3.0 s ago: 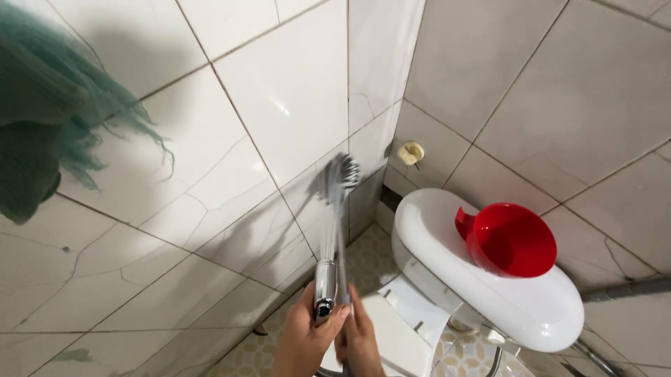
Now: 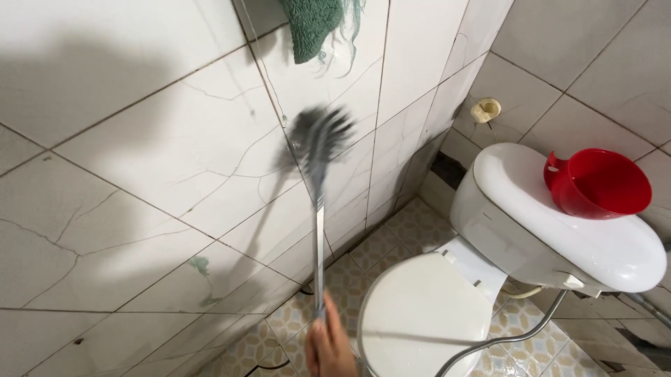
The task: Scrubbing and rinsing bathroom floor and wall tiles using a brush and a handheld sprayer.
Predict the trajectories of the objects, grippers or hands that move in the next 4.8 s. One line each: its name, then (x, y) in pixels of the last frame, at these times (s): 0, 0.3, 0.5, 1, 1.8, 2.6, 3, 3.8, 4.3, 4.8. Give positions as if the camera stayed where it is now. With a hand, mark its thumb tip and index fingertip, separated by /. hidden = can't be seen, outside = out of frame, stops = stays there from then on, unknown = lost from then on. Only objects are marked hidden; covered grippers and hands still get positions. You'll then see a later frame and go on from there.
long-handled grey scrub brush: (319, 215) (394, 165) (377, 227) (342, 253) (373, 227) (367, 252) (400, 222) (375, 270) (333, 304) (320, 299)
chrome handheld sprayer with hose: hidden (336, 364) (308, 339) (290, 292) (279, 322) (340, 290) (365, 282) (373, 316) (376, 365) (391, 298)
right hand: (319, 317)/(322, 293) (379, 220)/(384, 197) (382, 288)/(376, 298) (334, 319)/(329, 300) (365, 242)/(361, 255) (366, 274)/(362, 278) (396, 236)/(390, 239) (361, 330)/(376, 350) (363, 374)/(367, 359) (391, 302)/(380, 304)

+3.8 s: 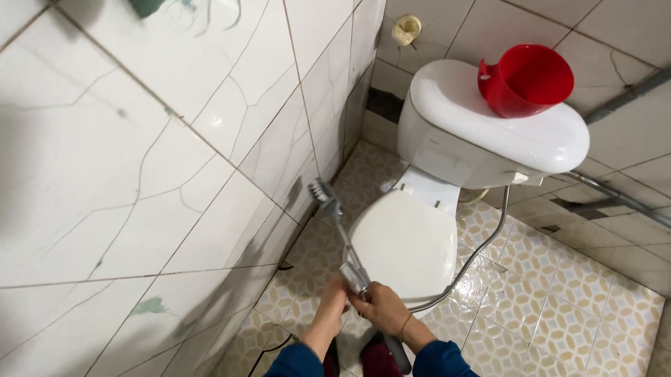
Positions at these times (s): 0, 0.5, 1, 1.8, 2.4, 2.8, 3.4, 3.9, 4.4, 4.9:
long-handled grey scrub brush: (344, 236) (313, 276) (299, 277) (335, 200) (338, 179) (347, 176) (354, 166) (376, 164) (375, 160) (370, 168)
chrome handheld sprayer with hose: (356, 281) (374, 323) (368, 256) (334, 241) (353, 217) stops
left hand: (349, 280)/(354, 281) (326, 283)/(330, 292) (299, 293)/(301, 293) (336, 203)/(341, 206) (337, 194)/(334, 184) (342, 196)/(345, 202) (352, 184)/(353, 191) (382, 191)/(380, 190) (388, 178)/(394, 179) (379, 191)/(374, 180)
right hand: (350, 299)/(369, 311) (364, 338)/(363, 321) (369, 260)/(359, 265) (333, 248)/(337, 253) (351, 225)/(353, 216) (356, 222)/(355, 228) (354, 222)/(352, 226) (356, 222)/(353, 222) (357, 220)/(353, 220) (356, 222)/(355, 227)

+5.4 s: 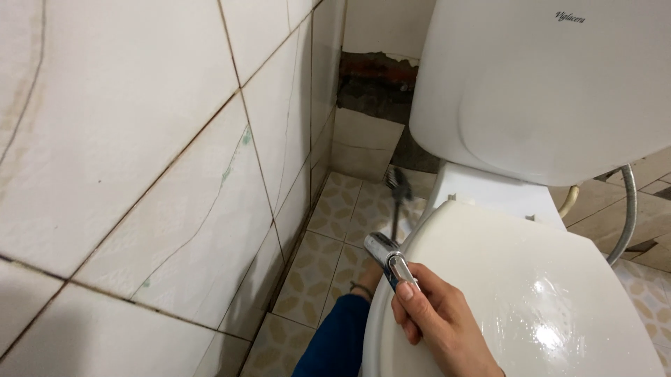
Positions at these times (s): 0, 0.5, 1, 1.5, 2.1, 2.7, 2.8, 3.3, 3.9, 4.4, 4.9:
long-handled grey scrub brush: (395, 218) (363, 206) (365, 208) (395, 218) (393, 218) (337, 211) (314, 206) (286, 326) (376, 278) (350, 326) (327, 287)
chrome handheld sprayer with hose: (392, 264) (393, 266) (391, 264) (395, 264) (395, 267) (394, 267) (392, 269) (392, 270) (403, 276) (400, 277) (413, 280)
left hand: (374, 236)/(370, 226) (381, 252)/(376, 248) (373, 257)/(375, 259) (385, 266)/(383, 269) (377, 243)/(374, 235) (323, 236)/(316, 241) (304, 233)/(301, 238) outside (365, 314)/(365, 308) outside/(332, 375) (317, 335)/(314, 328)
right hand: (400, 279)/(388, 296) (403, 285)/(385, 288) (400, 282)/(390, 299) (403, 283)/(390, 296) (403, 289)/(387, 287) (404, 289)/(399, 309) (402, 291)/(396, 308) (400, 289)/(401, 319) (418, 277)/(406, 313) (414, 275)/(405, 318) (427, 279)/(410, 305)

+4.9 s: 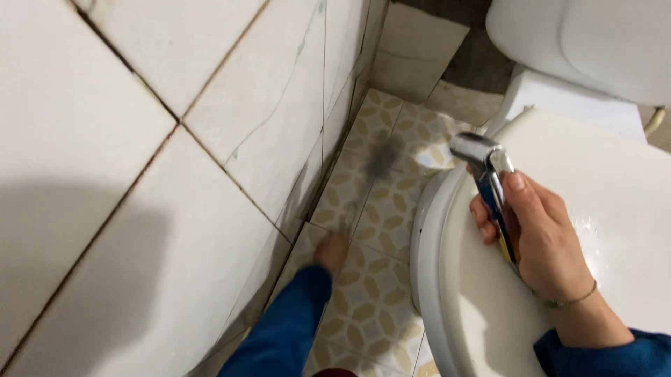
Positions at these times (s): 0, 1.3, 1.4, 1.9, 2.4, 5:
long-handled grey scrub brush: (360, 202) (278, 313) (296, 282) (337, 317) (314, 272) (391, 273)
chrome handheld sprayer with hose: (491, 175) (489, 190) (492, 194) (500, 204) (494, 201) hidden
left hand: (349, 243)/(345, 238) (270, 371)/outside (296, 334)/(291, 351) outside (318, 316)/(314, 325) (385, 308)/(379, 322)
right hand: (511, 172)/(480, 201) (499, 176)/(476, 203) (505, 180)/(481, 205) (511, 189)/(496, 220) (508, 188)/(493, 217) unknown

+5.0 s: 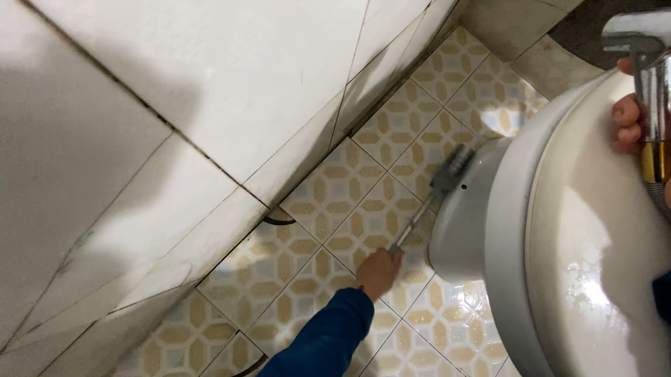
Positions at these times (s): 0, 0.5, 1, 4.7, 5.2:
long-handled grey scrub brush: (417, 217) (429, 159) (408, 131) (407, 347) (368, 313)
chrome handheld sprayer with hose: hidden hidden (658, 86) hidden outside
left hand: (400, 248)/(386, 262) (417, 192)/(403, 200) (397, 173)/(398, 176) outside (327, 331)/(315, 337)

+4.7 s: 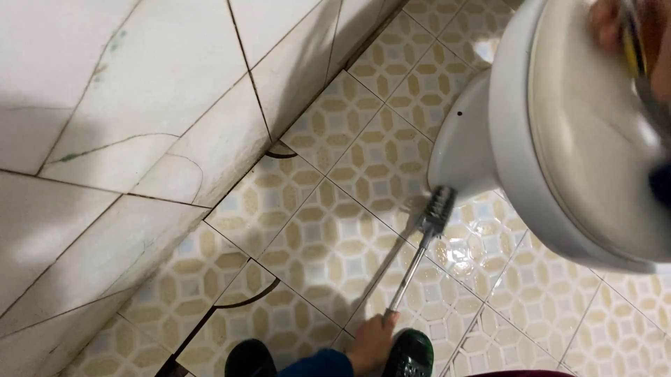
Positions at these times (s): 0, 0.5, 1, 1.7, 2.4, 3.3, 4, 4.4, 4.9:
long-handled grey scrub brush: (413, 267) (375, 235) (418, 167) (425, 184) (377, 142) (360, 130) (394, 168) (364, 114) (377, 77)
chrome handheld sprayer with hose: hidden (493, 307) (416, 257) (458, 239) (429, 213) (401, 186) (393, 191) (387, 186) (406, 197)
left hand: (395, 310)/(386, 331) (336, 253)/(325, 261) (401, 199)/(400, 211) (419, 209)/(419, 243) (381, 170)/(378, 195) (353, 142)/(341, 166) (360, 200)/(343, 212) (354, 160)/(343, 160) (369, 117)/(366, 113)

